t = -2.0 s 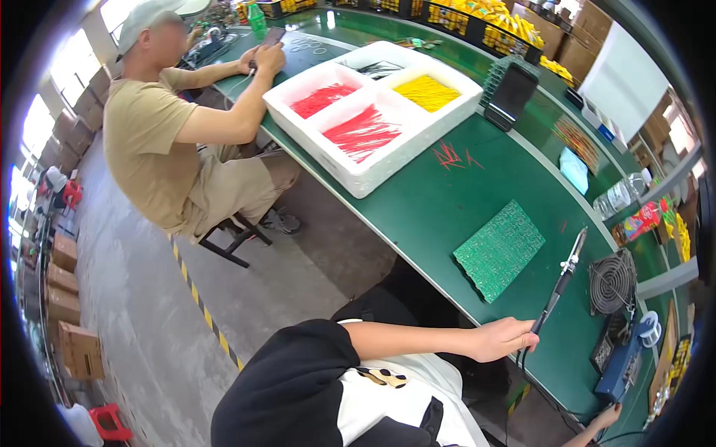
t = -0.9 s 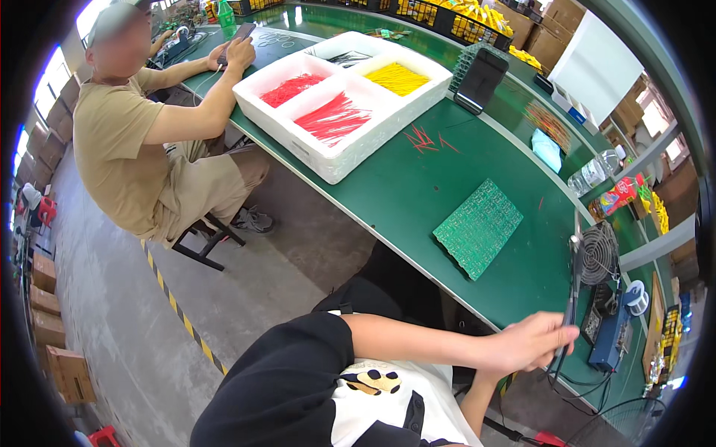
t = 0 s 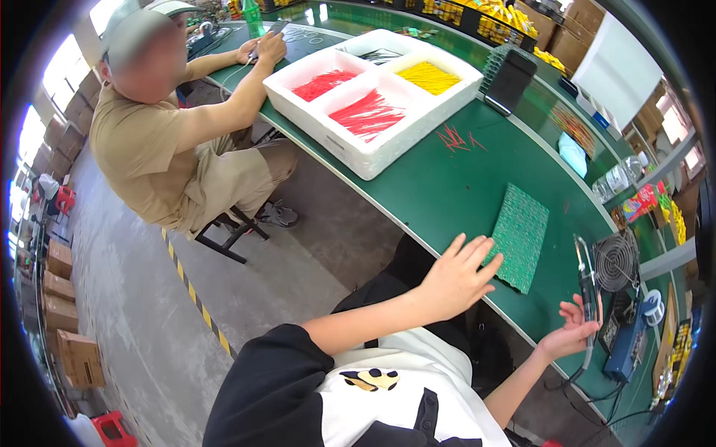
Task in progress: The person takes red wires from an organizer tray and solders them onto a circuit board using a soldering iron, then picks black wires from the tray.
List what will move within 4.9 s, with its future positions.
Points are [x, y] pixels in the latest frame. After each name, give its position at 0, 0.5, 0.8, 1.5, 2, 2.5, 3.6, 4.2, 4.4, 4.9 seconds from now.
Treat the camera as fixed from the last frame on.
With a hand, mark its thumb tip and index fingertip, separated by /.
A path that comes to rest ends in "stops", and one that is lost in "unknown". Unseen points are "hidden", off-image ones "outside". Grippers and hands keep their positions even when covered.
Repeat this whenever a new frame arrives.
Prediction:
soldering iron: [590, 304] [594, 294] [592, 294] [586, 294] [579, 291] [562, 299] [576, 289] [575, 294] [583, 299] [595, 305]
left hand: [487, 289]/[500, 257] [471, 240]/[480, 194] [314, 89]/[309, 80] [306, 60]/[313, 67] [359, 59]/[359, 64] [409, 97]/[419, 84] [315, 70]/[309, 61] [467, 139]/[468, 136] [457, 139]/[458, 136] [502, 223]/[512, 224]
right hand: [599, 321]/[594, 298] [596, 317]/[589, 305] [596, 317]/[587, 306] [594, 317]/[587, 306] [588, 310]/[584, 295] [571, 295]/[562, 286] [586, 307]/[582, 292] [582, 305]/[578, 292] [584, 307]/[585, 298] [605, 316]/[597, 301]

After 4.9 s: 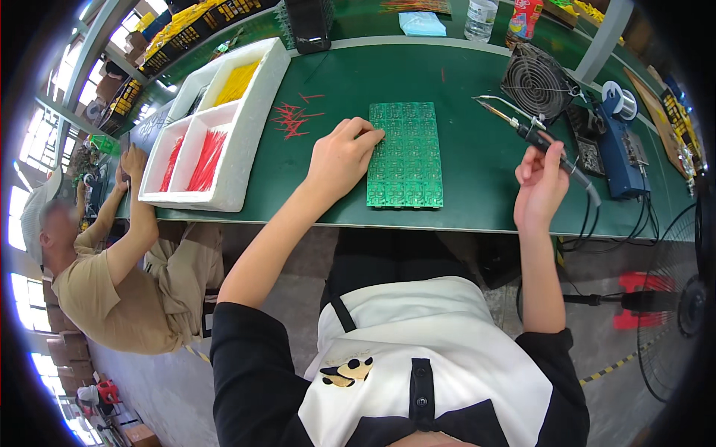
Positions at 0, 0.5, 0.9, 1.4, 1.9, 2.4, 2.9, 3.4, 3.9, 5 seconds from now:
soldering iron: [538, 141] [517, 88] [514, 85] [523, 89] [480, 86] [457, 108] [452, 110] [451, 108] [458, 107] [484, 101]
green circuit board panel: [405, 154] [414, 155] [402, 146] [402, 145] [425, 151] stops
left hand: [372, 142]/[382, 135] [399, 189]/[409, 180] [323, 189]/[331, 182] [371, 162]/[376, 159] [370, 131]/[376, 125] [375, 129]/[379, 123] [378, 130]/[380, 124] [378, 129]/[379, 123] [378, 129]/[382, 123] [329, 17]/[286, 17]
right hand: [558, 144]/[538, 135] [530, 85]/[509, 82] [530, 84]/[512, 80] [515, 85]/[517, 80] [482, 78]/[477, 85] [461, 97]/[460, 102] [458, 97]/[452, 100] [456, 96]/[451, 99] [465, 96]/[458, 98] [489, 91]/[482, 97]

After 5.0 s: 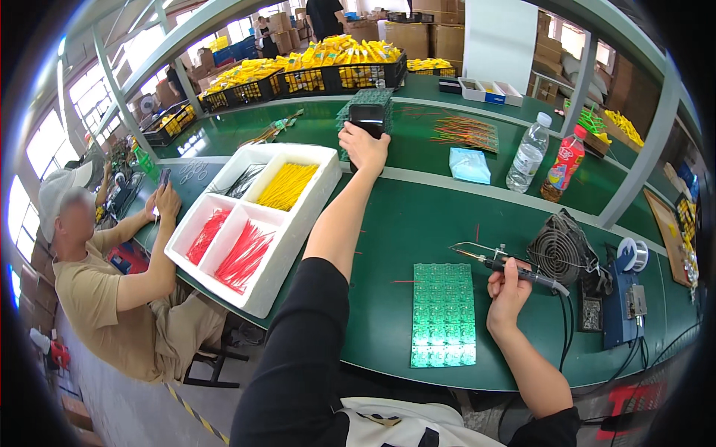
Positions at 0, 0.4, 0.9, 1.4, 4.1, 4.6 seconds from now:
soldering iron: [506, 267] [503, 262] [510, 260] [511, 265] [480, 298] [492, 296]
black smartphone: [367, 126] [360, 134] [362, 144] [362, 144] hidden hidden
left hand: [383, 137]/[344, 124] [373, 164]/[338, 148] [324, 266]/[325, 259] [347, 260]/[348, 256] [402, 293]/[408, 290] [405, 297]/[410, 283]
right hand: [513, 259]/[505, 262] [512, 254]/[503, 258] [515, 252]/[506, 256] [516, 257]/[508, 263] [486, 292]/[483, 293] [502, 287]/[495, 291]

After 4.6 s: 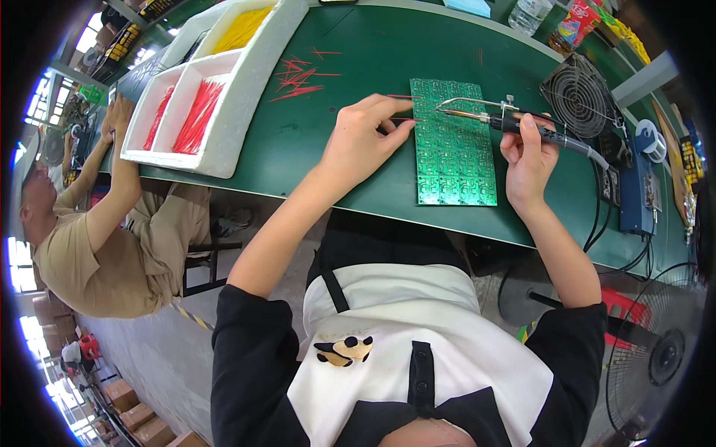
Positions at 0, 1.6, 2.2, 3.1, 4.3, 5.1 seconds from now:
soldering iron: [515, 126] [513, 166] [508, 165] [503, 166] [502, 176] [518, 191]
left hand: [405, 120]/[410, 103] [391, 142]/[397, 137] [399, 147]/[409, 140] [398, 149]/[408, 141] [397, 152]/[409, 143] [366, 164]/[369, 157]
right hand: [527, 116]/[517, 121] [529, 158]/[518, 158] [523, 157]/[513, 160] [519, 158]/[511, 160] [513, 171]/[512, 175] [538, 190]/[528, 185]

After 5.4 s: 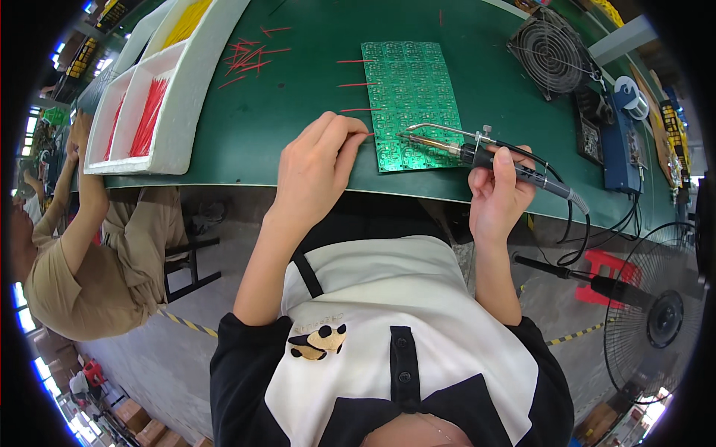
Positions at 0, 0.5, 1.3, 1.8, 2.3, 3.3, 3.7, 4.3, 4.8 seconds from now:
soldering iron: [486, 159] [479, 159] [478, 159] [486, 160] [507, 153] [499, 161] [482, 168] [475, 170] [473, 170]
short red wire: [369, 134] [382, 136] [383, 138] [383, 137] [357, 124] stops
short red wire: hidden hidden hidden hidden hidden [354, 138] [370, 151] stops
left hand: [362, 139]/[356, 137] [367, 143]/[374, 136] [364, 145]/[373, 137] [364, 145]/[373, 137] [273, 98]/[271, 87] [331, 156]/[338, 146] [348, 158]/[353, 153] stops
right hand: [503, 150]/[495, 153] [496, 151]/[485, 154] [495, 150]/[486, 154] [507, 152]/[496, 159] [534, 150]/[513, 150] [523, 152]/[502, 147] [502, 159]/[490, 162] [494, 161]/[483, 166] [493, 161]/[480, 165]

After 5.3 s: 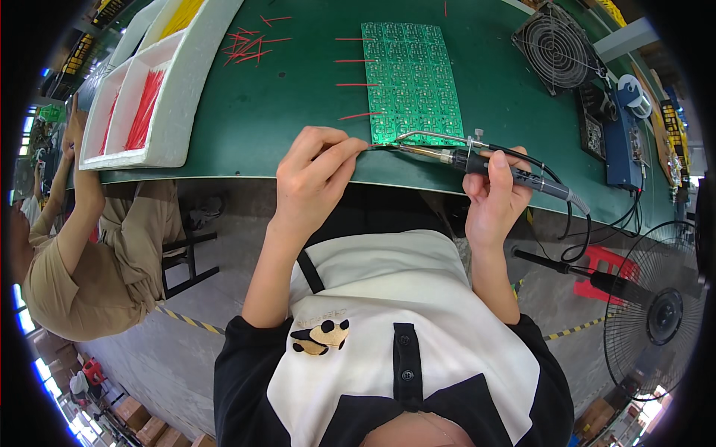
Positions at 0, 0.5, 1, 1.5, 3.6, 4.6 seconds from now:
soldering iron: [479, 163] [491, 159] [504, 135] [533, 71] [483, 60] [506, 54]
short red wire: hidden hidden [266, 46] [317, 11] [385, 40] [378, 36]
left hand: [350, 152]/[359, 145] [348, 153]/[355, 139] [259, 49]/[249, 50] [302, 15]/[299, 9] [370, 40]/[373, 35] [238, 39]/[234, 35]
right hand: [499, 153]/[486, 159] [517, 151]/[503, 156] [531, 141]/[508, 127] [543, 71]/[530, 75] [491, 45]/[495, 67] [508, 46]/[499, 50]

